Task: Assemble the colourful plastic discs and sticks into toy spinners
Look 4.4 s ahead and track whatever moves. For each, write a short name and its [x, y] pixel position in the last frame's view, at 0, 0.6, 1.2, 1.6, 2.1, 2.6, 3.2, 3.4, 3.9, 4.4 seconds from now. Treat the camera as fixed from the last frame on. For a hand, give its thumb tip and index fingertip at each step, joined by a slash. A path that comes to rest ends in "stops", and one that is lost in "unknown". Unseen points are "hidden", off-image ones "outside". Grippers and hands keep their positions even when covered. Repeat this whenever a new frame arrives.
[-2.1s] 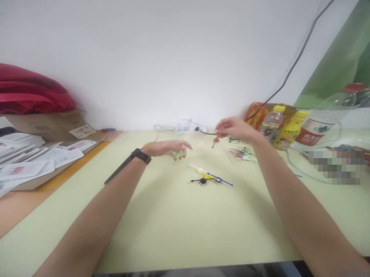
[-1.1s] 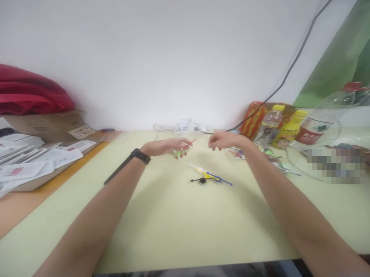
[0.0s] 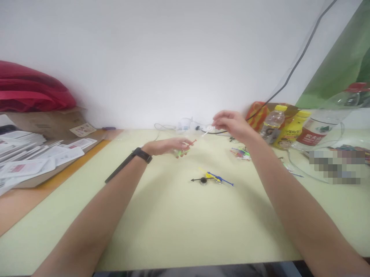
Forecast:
clear plastic bag: [183, 148] [185, 146] [191, 143] [192, 162] [189, 168] [189, 168] [198, 165] stops
red spinner arrow: [188, 145] [187, 145] [189, 141] [183, 160] [180, 173] [181, 173] [192, 173] [192, 174] [188, 170] [189, 173]
white spinner arrow: [209, 129] [189, 142] [190, 152] [189, 170] [189, 179] [191, 177] [200, 174] hidden hidden hidden
black spinner arrow: [203, 180] [203, 180] [203, 180] [203, 180] [206, 179] [223, 135] [209, 149] [210, 174] [207, 174] [207, 175]
yellow spinner arrow: [209, 176] [209, 176] [209, 176] [209, 176] [209, 176] [209, 176] [209, 176] [209, 176] [213, 165] [212, 162]
green spinner arrow: [178, 152] hidden hidden [176, 175] [186, 180] [187, 180] [196, 178] [198, 177] [199, 171] [199, 175]
left hand: [188, 147]/[194, 147] [190, 147]/[197, 145] [194, 136]/[197, 144] [188, 163]/[190, 161] [196, 185]/[192, 173] [198, 183]/[194, 171] [208, 183]/[203, 170] [208, 183]/[203, 170] [206, 180]/[202, 165] [208, 185]/[205, 170]
right hand: [216, 123]/[216, 120] [197, 130]/[194, 135] [214, 118]/[211, 118] [212, 165]/[207, 161] [215, 177]/[212, 179] [232, 136]/[230, 135] [216, 143]/[210, 140] [217, 139]/[212, 138] [213, 171]/[209, 171] [213, 170]/[212, 169]

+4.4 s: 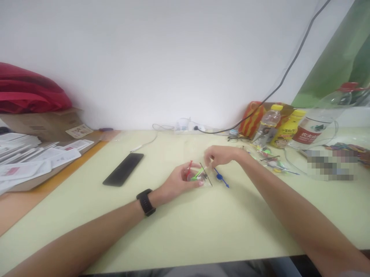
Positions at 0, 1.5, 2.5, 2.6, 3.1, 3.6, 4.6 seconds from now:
black spinner arrow: [205, 175] [204, 178] [204, 178] [204, 178] [205, 178] [203, 176] [199, 183]
yellow spinner arrow: [210, 162] [206, 172] [206, 172] [206, 172] [208, 172] [207, 170] [204, 176]
blue spinner arrow: [219, 177] [219, 177] [219, 128] [217, 127] [200, 157] [198, 166] [197, 171]
left hand: [206, 185]/[203, 170] [206, 186]/[204, 173] [204, 184]/[203, 170] [204, 184]/[203, 170] [205, 185]/[203, 170] [204, 182]/[201, 167] [202, 178]/[201, 176]
right hand: [211, 169]/[210, 169] [211, 146]/[205, 145] [219, 118]/[217, 119] [218, 112]/[213, 114] [198, 151]/[199, 152] [198, 150]/[200, 154] [208, 160]/[207, 158]

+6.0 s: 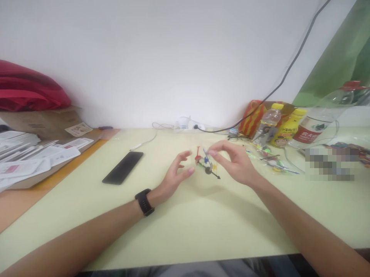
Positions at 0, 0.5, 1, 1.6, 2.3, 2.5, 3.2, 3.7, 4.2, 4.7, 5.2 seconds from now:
clear plastic bag: [206, 162] [205, 160] [206, 174] [206, 171] [198, 189] [199, 188] [197, 184] [195, 181] [195, 186] [196, 191] [196, 190]
red spinner arrow: [198, 158] [196, 160] [200, 174] [199, 169] [188, 189] [190, 188] [187, 184] [186, 181] [186, 185] [187, 189] [186, 189]
black spinner arrow: [208, 170] [213, 167] [212, 176] [208, 182] [204, 198] [207, 195] [203, 192] [200, 191] [200, 194] [202, 200] [202, 199]
yellow spinner arrow: [214, 166] [218, 163] [217, 169] [216, 176] [210, 191] [212, 188] [208, 185] [206, 183] [206, 187] [207, 192] [206, 191]
blue spinner arrow: [206, 159] [202, 161] [206, 168] [205, 173] [197, 187] [199, 186] [197, 181] [195, 179] [195, 182] [196, 188] [196, 187]
green spinner arrow: [202, 163] [206, 171] [210, 180] [205, 180] [195, 197] [198, 196] [195, 189] [193, 187] [193, 191] [194, 197] [194, 196]
left hand: [194, 167]/[194, 153] [196, 176]/[200, 160] [189, 173]/[197, 156] [203, 177]/[202, 176] [198, 170]/[193, 175] [196, 170]/[192, 178] [187, 162]/[188, 160] [188, 161]/[187, 154] [192, 163]/[192, 166] [194, 166]/[195, 167] [192, 167]/[192, 167]
right hand: [212, 155]/[211, 157] [219, 152]/[217, 154] [211, 156]/[209, 162] [213, 155]/[217, 138] [201, 166]/[203, 168] [203, 164]/[205, 166] [208, 162]/[203, 160] [205, 164]/[203, 157] [204, 163]/[202, 161] [201, 167]/[201, 169] [202, 167]/[203, 169]

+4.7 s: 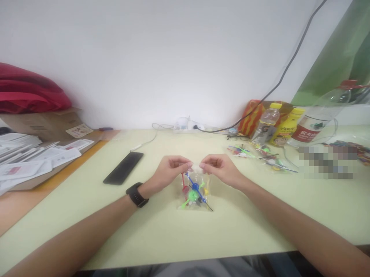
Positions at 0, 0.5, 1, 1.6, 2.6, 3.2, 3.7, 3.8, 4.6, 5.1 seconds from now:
clear plastic bag: [195, 190] [195, 189] [196, 189] [194, 190] [195, 181] [195, 178] [196, 176] [196, 176] [196, 185] [196, 182]
red spinner arrow: [186, 189] [185, 189] [186, 187] [185, 187] [186, 181] [185, 176] [187, 176] [187, 176] [187, 183] [186, 181]
black spinner arrow: [201, 199] [201, 199] [202, 198] [200, 199] [201, 188] [199, 185] [201, 183] [201, 182] [202, 193] [201, 190]
yellow spinner arrow: [206, 191] [205, 190] [206, 189] [204, 189] [204, 178] [204, 178] [204, 176] [204, 175] [206, 186] [207, 185]
blue spinner arrow: [195, 187] [195, 186] [196, 185] [194, 186] [195, 179] [195, 175] [196, 173] [196, 172] [197, 181] [196, 179]
green spinner arrow: [193, 196] [193, 195] [194, 194] [191, 194] [193, 186] [192, 182] [194, 179] [194, 179] [194, 189] [193, 187]
left hand: [193, 166]/[193, 166] [191, 166]/[191, 167] [189, 164]/[189, 166] [190, 166]/[191, 162] [186, 161]/[188, 159] [187, 162]/[186, 152] [187, 162]/[186, 159] [186, 161]/[186, 159] [194, 169]/[195, 169] [191, 164]/[189, 168]
right hand: [200, 166]/[200, 169] [201, 166]/[202, 168] [205, 166]/[205, 167] [204, 166]/[205, 168] [207, 162]/[203, 158] [204, 162]/[202, 154] [206, 159]/[204, 156] [206, 159]/[204, 156] [199, 169]/[198, 170] [203, 167]/[207, 172]

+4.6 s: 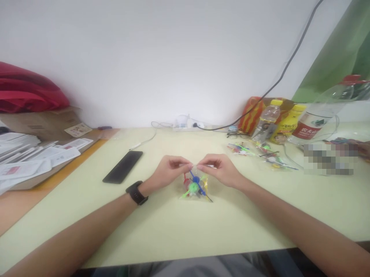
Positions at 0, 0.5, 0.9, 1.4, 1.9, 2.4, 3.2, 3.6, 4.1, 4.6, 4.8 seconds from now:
clear plastic bag: [195, 183] [194, 180] [197, 178] [206, 172] [221, 168] [247, 163] [253, 160] stops
red spinner arrow: [187, 182] [186, 179] [189, 177] [198, 167] hidden hidden [246, 157] stops
black spinner arrow: [202, 192] [201, 188] [204, 184] [211, 179] hidden hidden hidden hidden hidden hidden hidden
yellow spinner arrow: [205, 184] [206, 183] [209, 180] [214, 175] hidden hidden hidden hidden hidden hidden hidden
blue spinner arrow: [196, 179] [195, 178] [199, 175] [206, 169] [233, 165] [251, 162] stops
green spinner arrow: [193, 188] [192, 185] [196, 183] [204, 174] hidden hidden [255, 160] stops
left hand: [193, 167]/[194, 167] [190, 162]/[188, 166] [189, 162]/[188, 167] [186, 159]/[184, 163] [188, 167]/[185, 172] [187, 170]/[186, 173] [198, 199]/[203, 165] [217, 233]/[227, 191] [216, 226]/[227, 189] [205, 200]/[212, 179] [204, 199]/[211, 177]
right hand: [198, 167]/[197, 168] [203, 166]/[206, 170] [208, 164]/[213, 168] [208, 159]/[207, 161] [211, 180]/[207, 184] [229, 173]/[230, 174] [192, 192]/[187, 179] [188, 218]/[172, 190] [188, 213]/[174, 184] [189, 201]/[179, 200] [188, 204]/[179, 202]

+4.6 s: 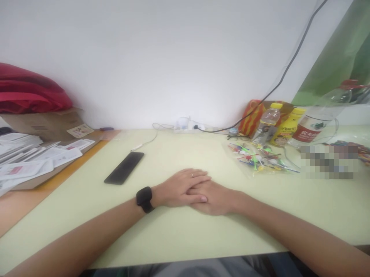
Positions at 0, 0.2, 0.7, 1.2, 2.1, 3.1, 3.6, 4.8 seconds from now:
clear plastic bag: [240, 148] [240, 148] [240, 148] [240, 148] [240, 148] [233, 148] [230, 149] [212, 123]
left hand: [206, 202]/[213, 180] [204, 201]/[212, 179] [205, 202]/[212, 179] [205, 202]/[211, 179] [205, 202]/[212, 179] [200, 186]/[207, 178] [200, 186]/[206, 178] [186, 160]/[186, 160]
right hand: [190, 202]/[180, 201] [189, 205]/[180, 203] [190, 204]/[181, 202] [190, 205]/[182, 203] [190, 204]/[183, 204] [227, 150]/[226, 148] [242, 147]/[238, 145] [229, 113]/[223, 115]

